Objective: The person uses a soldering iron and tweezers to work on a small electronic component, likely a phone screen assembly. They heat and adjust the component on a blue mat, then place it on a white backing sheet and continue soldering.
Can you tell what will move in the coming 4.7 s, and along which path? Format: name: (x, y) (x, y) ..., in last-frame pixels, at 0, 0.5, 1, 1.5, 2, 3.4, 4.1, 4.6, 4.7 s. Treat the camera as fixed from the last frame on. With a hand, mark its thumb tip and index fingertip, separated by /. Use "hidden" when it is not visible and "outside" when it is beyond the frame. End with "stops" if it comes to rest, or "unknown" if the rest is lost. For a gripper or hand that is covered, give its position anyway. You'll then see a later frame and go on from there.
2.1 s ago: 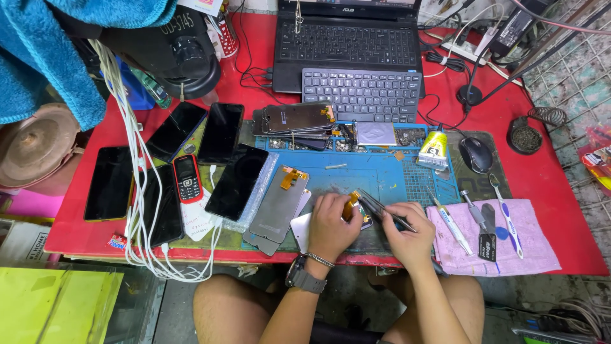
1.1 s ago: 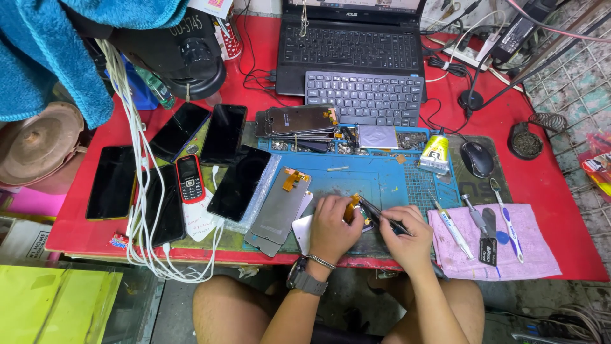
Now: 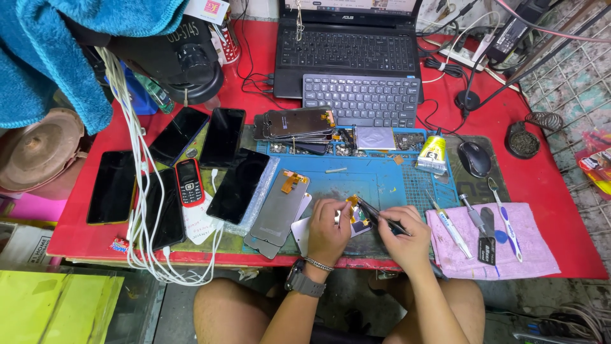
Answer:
metal tweezers: (383, 217) (383, 216) (383, 216) (383, 216) (383, 217) (383, 217) (401, 205) stops
left hand: (348, 205)/(346, 205) (335, 206)/(341, 194) (350, 211)/(344, 194) (354, 214)/(344, 196) (354, 213)/(345, 195) (353, 214)/(349, 204) stops
right hand: (380, 217)/(380, 216) (381, 216)/(380, 216) (381, 216)/(380, 216) (380, 217)/(379, 217) (381, 216)/(379, 216) (382, 217)/(380, 216) (400, 208)/(401, 205) stops

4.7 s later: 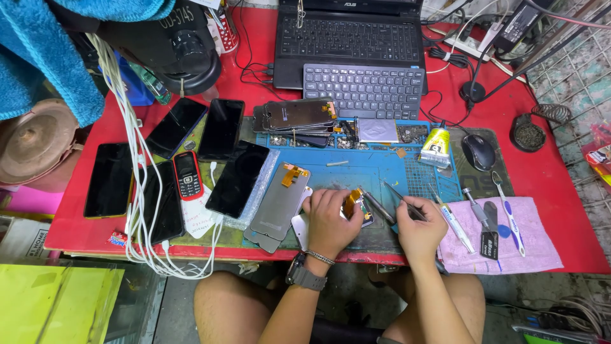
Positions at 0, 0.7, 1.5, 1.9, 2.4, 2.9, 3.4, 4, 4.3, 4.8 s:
left hand: (356, 207)/(350, 194) (356, 206)/(350, 194) (357, 207)/(351, 194) (357, 207)/(351, 194) (357, 208)/(351, 194) (357, 207)/(351, 194) (357, 208)/(352, 194) (357, 207)/(351, 194) (356, 207)/(351, 193) (343, 218)/(336, 201)

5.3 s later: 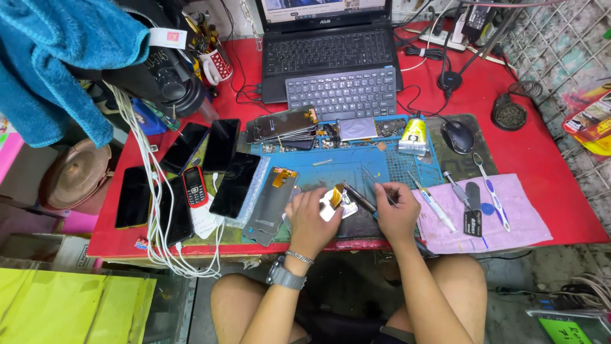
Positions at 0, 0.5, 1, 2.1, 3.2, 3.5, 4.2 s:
phone screen assembly with shiny back and orange flex cable: (326, 209) (321, 208) (322, 208) (312, 219) (286, 201) (323, 206) (324, 210)
left hand: (340, 210)/(328, 192) (332, 208)/(318, 211) (330, 224)/(318, 199) (303, 212)/(300, 212) (287, 211)/(283, 215) (323, 219)/(325, 219) (304, 239)/(292, 224)

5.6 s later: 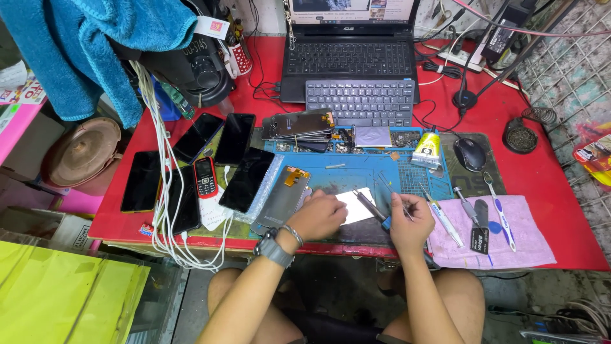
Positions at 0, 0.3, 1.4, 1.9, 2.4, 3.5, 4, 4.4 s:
phone screen assembly with shiny back and orange flex cable: (342, 208) (343, 209) (346, 207) (344, 208) (346, 207) (350, 204) stops
left hand: (344, 212)/(340, 223) (339, 197)/(349, 200) (319, 225)/(322, 224) (295, 240)/(282, 248) (318, 233)/(319, 221) (330, 218)/(326, 220) (330, 212)/(326, 216) (332, 212)/(326, 214)

